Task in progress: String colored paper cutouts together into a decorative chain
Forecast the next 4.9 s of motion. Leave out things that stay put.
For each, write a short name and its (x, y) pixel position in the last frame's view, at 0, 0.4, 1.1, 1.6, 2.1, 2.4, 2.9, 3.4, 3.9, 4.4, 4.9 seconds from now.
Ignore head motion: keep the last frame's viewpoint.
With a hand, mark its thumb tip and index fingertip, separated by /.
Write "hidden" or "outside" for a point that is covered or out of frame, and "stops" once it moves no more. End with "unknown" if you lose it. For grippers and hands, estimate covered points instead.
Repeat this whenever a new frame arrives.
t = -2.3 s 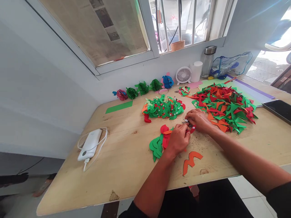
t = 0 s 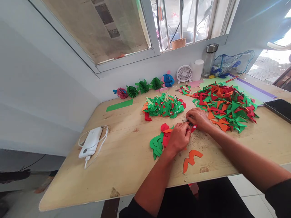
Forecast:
red paper cutout: (193, 129) (193, 129) (193, 129) (189, 124) (180, 123) (180, 122) (178, 121) (178, 122) stops
left hand: (189, 132)/(191, 133) (189, 132)/(191, 133) (189, 131)/(192, 132) (187, 128)/(189, 128) (179, 119)/(179, 119) (179, 120)/(178, 118) (177, 118)/(175, 117) (178, 118)/(176, 120) (178, 118)/(178, 122) (180, 120)/(179, 124) (181, 121)/(180, 123)
right hand: (188, 118)/(187, 119) (188, 118)/(187, 119) (188, 117)/(187, 119) (189, 110)/(189, 112) (187, 111)/(186, 113) (186, 113)/(185, 114) (185, 115)/(182, 116) (185, 116)/(182, 115) (184, 118)/(180, 118) (184, 118)/(181, 120) (184, 116)/(181, 120)

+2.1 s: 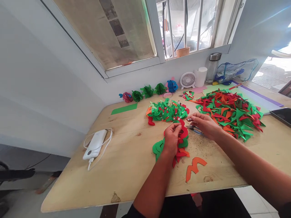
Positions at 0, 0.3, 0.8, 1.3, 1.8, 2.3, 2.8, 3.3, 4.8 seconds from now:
right hand: (191, 117)/(189, 119) (190, 119)/(189, 120) (188, 121)/(186, 121) (189, 122)/(185, 121) (187, 124)/(184, 124) (188, 124)/(185, 126) (187, 122)/(185, 126) (187, 123)/(184, 124) (187, 125)/(180, 122)

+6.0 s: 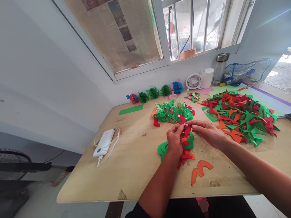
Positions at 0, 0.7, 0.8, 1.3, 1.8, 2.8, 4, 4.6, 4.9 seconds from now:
red paper cutout: (187, 128) (185, 129) (185, 129) (185, 128) (186, 128) (190, 128) (186, 121) (184, 130) (182, 120)
right hand: (192, 126)/(186, 124) (191, 128)/(184, 125) (191, 127)/(185, 125) (193, 124)/(189, 122) (193, 124)/(190, 121) (193, 124)/(191, 117) (198, 119)/(195, 113) (192, 129)/(184, 124) (191, 129)/(183, 123)

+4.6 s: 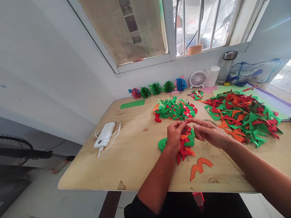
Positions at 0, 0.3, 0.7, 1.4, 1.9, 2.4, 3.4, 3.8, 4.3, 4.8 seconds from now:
red paper cutout: (186, 127) (185, 117) (184, 115) (181, 116) stops
right hand: (195, 126)/(186, 121) (194, 127)/(186, 120) (194, 129)/(185, 118) (193, 129)/(185, 119) (192, 130)/(185, 119) (192, 129)/(185, 118) (191, 131)/(184, 118) stops

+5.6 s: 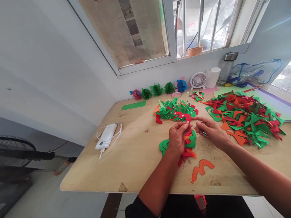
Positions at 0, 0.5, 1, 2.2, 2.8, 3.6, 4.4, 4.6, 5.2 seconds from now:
red paper cutout: (186, 119) (195, 121) (194, 122) (193, 124) (189, 123) (186, 125) (195, 128) stops
left hand: (189, 125)/(187, 124) (196, 128)/(194, 127) (194, 126)/(192, 127) (194, 126)/(192, 126) (189, 123)/(184, 120) (187, 124)/(185, 123) (195, 127)/(192, 123) (193, 127)/(190, 123) (191, 125)/(190, 124)
right hand: (196, 123)/(191, 120) (194, 125)/(196, 128) (196, 123)/(197, 130) (195, 125)/(195, 130) (193, 128)/(196, 133) (192, 130)/(191, 134) (197, 125)/(197, 130) (197, 125)/(198, 131) (197, 125)/(199, 130)

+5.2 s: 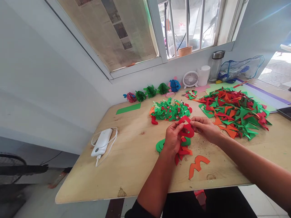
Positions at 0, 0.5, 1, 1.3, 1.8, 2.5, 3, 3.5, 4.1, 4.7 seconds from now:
red paper cutout: (186, 127) (181, 126) (184, 128) (199, 134) (201, 138) (201, 138) (202, 139) (201, 139) (201, 139) (187, 125)
left hand: (184, 124)/(184, 122) (183, 123)/(182, 122) (185, 124)/(185, 125) (194, 134)/(198, 133) (197, 138)/(199, 138) (198, 138)/(200, 138) (198, 138)/(200, 139) (198, 138)/(200, 139) (198, 139)/(201, 138) (185, 125)/(186, 125)
right hand: (190, 123)/(192, 128) (196, 118)/(195, 120) (197, 123)/(194, 123) (197, 124)/(194, 124) (197, 124)/(194, 124) (196, 123)/(194, 124) (196, 123)/(195, 124) (196, 123)/(195, 124) (197, 118)/(197, 120) (192, 117)/(191, 112)

